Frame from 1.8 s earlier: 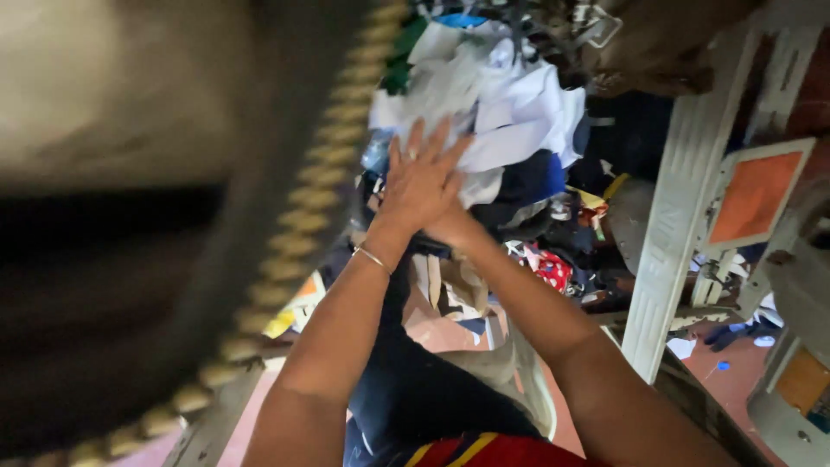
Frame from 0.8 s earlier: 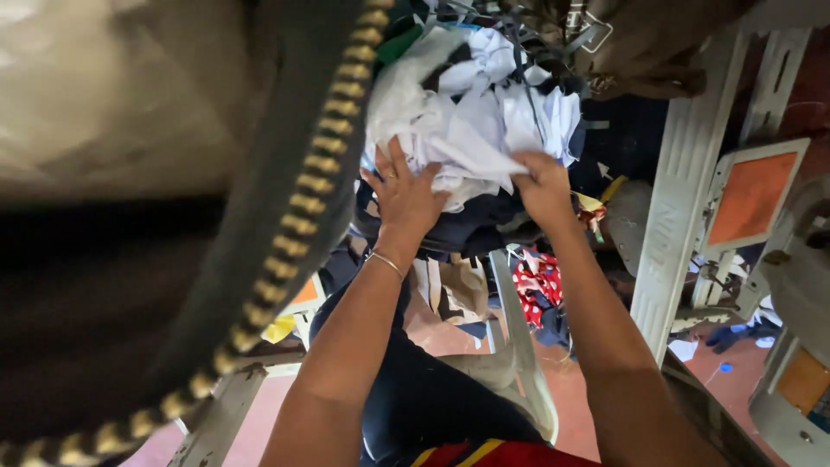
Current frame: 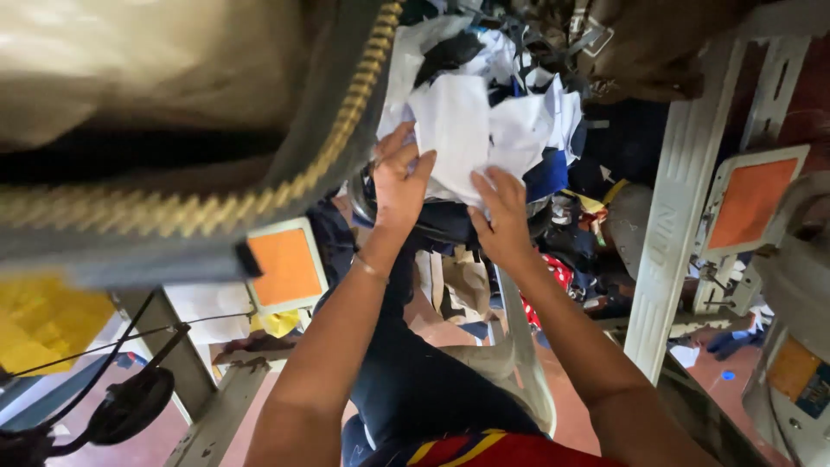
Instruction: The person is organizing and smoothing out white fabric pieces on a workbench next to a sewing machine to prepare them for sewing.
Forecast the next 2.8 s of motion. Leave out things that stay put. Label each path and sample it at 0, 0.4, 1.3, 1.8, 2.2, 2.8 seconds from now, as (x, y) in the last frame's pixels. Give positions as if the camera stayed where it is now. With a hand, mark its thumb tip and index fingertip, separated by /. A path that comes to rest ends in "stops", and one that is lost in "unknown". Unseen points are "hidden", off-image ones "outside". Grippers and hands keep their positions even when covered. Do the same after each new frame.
large white fabric scrap: (467, 132) (449, 165) outside outside outside outside
left hand: (433, 154)/(429, 149) (397, 209)/(403, 177) outside outside outside outside
right hand: (470, 207)/(474, 173) (487, 217)/(515, 139) unknown

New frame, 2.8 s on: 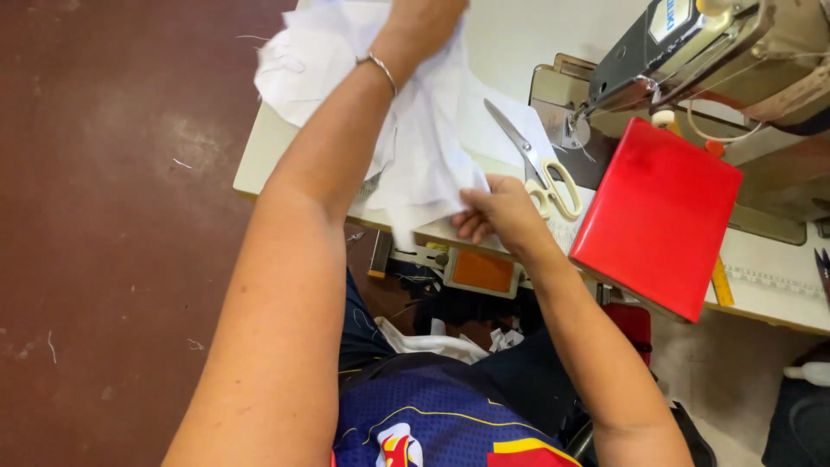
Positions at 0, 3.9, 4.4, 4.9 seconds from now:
large white fabric scrap: (396, 117) (387, 95) (419, 71) (429, 87)
curved white fabric pattern piece: (499, 130) (499, 130) (499, 130) (535, 124)
left hand: (447, 22)/(452, 31) (567, 8)/(555, 0) (392, 68)/(354, 30) (404, 54)/(379, 42)
right hand: (464, 195)/(463, 197) (527, 160)/(554, 127) (483, 152)/(479, 136) (524, 150)/(548, 127)

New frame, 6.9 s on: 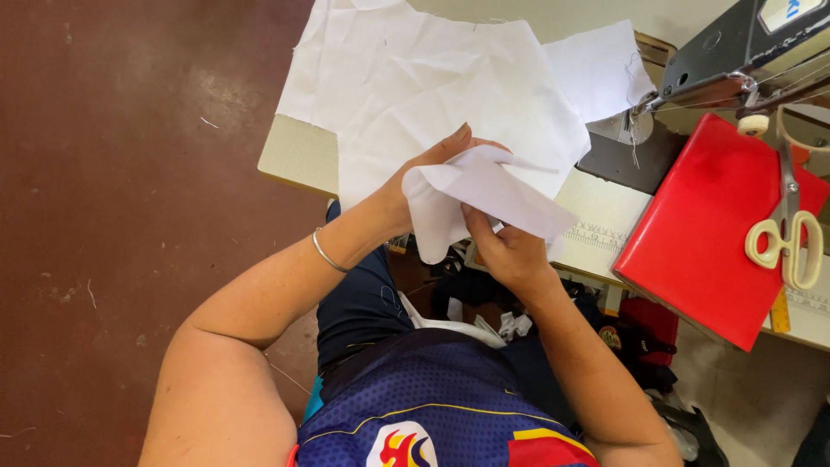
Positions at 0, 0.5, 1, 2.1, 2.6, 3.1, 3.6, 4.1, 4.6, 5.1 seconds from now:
large white fabric scrap: (434, 97) (434, 97) (434, 97) (434, 97) (434, 97) (434, 97) (434, 97) (483, 117) (480, 84) (476, 87)
curved white fabric pattern piece: (473, 195) (473, 208) (482, 209) (442, 128) (443, 127) (451, 144) (440, 147) (432, 148) (443, 108) (445, 115)
left hand: (472, 132)/(510, 157) (468, 158)/(478, 138) (434, 117)/(447, 107) (336, 105)/(360, 49) (332, 107)/(364, 50) (464, 180)/(434, 113) (462, 190)/(462, 119) (452, 164)/(456, 97) (457, 118)/(463, 58) (451, 121)/(461, 73)
right hand: (460, 194)/(472, 209) (491, 209)/(494, 182) (487, 211)/(488, 161) (552, 150)/(547, 129) (558, 158)/(572, 166) (537, 169)/(531, 169) (559, 120)/(578, 108) (608, 85)/(602, 73) (633, 81)/(657, 15) (570, 63)/(571, 102)

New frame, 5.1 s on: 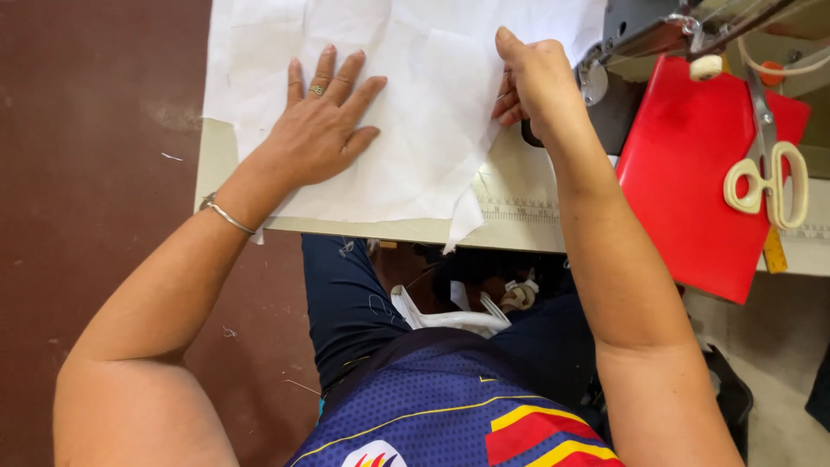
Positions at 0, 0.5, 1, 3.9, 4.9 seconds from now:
large white fabric scrap: (396, 91) (379, 95) stops
left hand: (382, 130)/(383, 74) (379, 137)/(350, 64) (360, 123)/(343, 63) unknown
right hand: (496, 39)/(506, 82) (504, 60)/(517, 57) (490, 51)/(497, 35) (412, 105)/(432, 53) (444, 98)/(434, 63)

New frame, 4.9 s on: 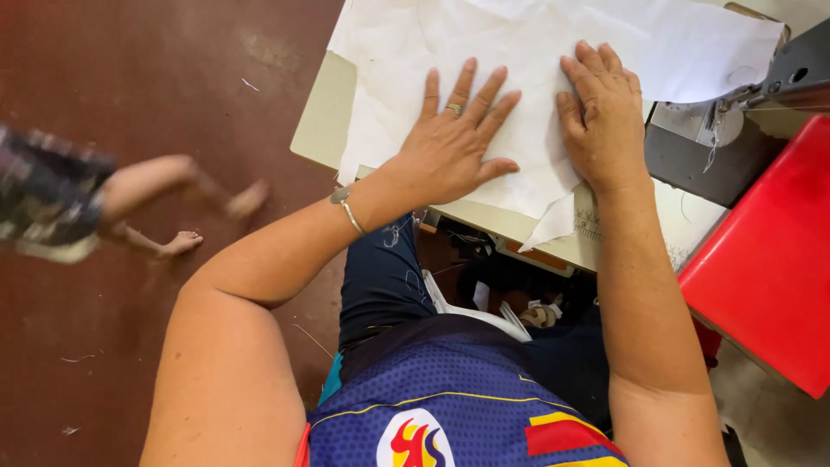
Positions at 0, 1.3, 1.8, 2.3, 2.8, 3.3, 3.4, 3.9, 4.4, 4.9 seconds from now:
curved white fabric pattern piece: (473, 97) (483, 92) (484, 93) (487, 93) (505, 89) (498, 86) (496, 85) (503, 81) stops
left hand: (520, 167)/(520, 92) (481, 106)/(453, 26) (590, 46)/(559, 41) (567, 46)/(560, 43) (581, 46)/(591, 16) (572, 56)/(604, 46) (572, 56)/(605, 37) (580, 60)/(604, 31) (603, 57)/(620, 31) outside
right hand: (562, 96)/(564, 56) (538, 200)/(552, 164) (549, 199)/(563, 164) (552, 199)/(574, 160) (550, 200)/(575, 156) (548, 188)/(570, 149) (545, 174)/(568, 135) (534, 147)/(567, 109) (534, 146)/(574, 104) (533, 151)/(571, 112)

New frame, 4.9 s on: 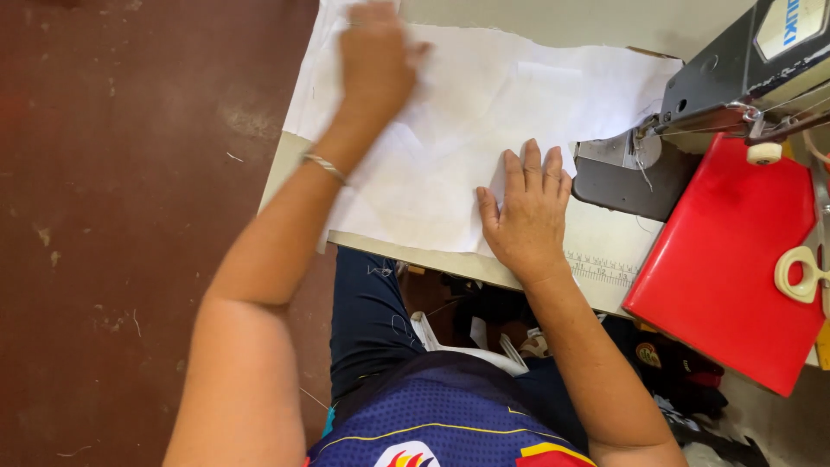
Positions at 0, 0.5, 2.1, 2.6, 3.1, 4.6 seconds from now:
large white fabric scrap: (454, 127) (454, 127) (454, 127) (454, 127) (454, 127) (442, 147)
curved white fabric pattern piece: (441, 140) (435, 145) hidden (414, 145) (420, 137) (436, 145)
left hand: (430, 52)/(400, 21) (340, 59)/(327, 64) unknown
right hand: (483, 191)/(510, 153) (481, 183)/(508, 149) (457, 184)/(462, 155) (449, 191)/(448, 167) (445, 188)/(442, 166) (544, 115)/(550, 75)

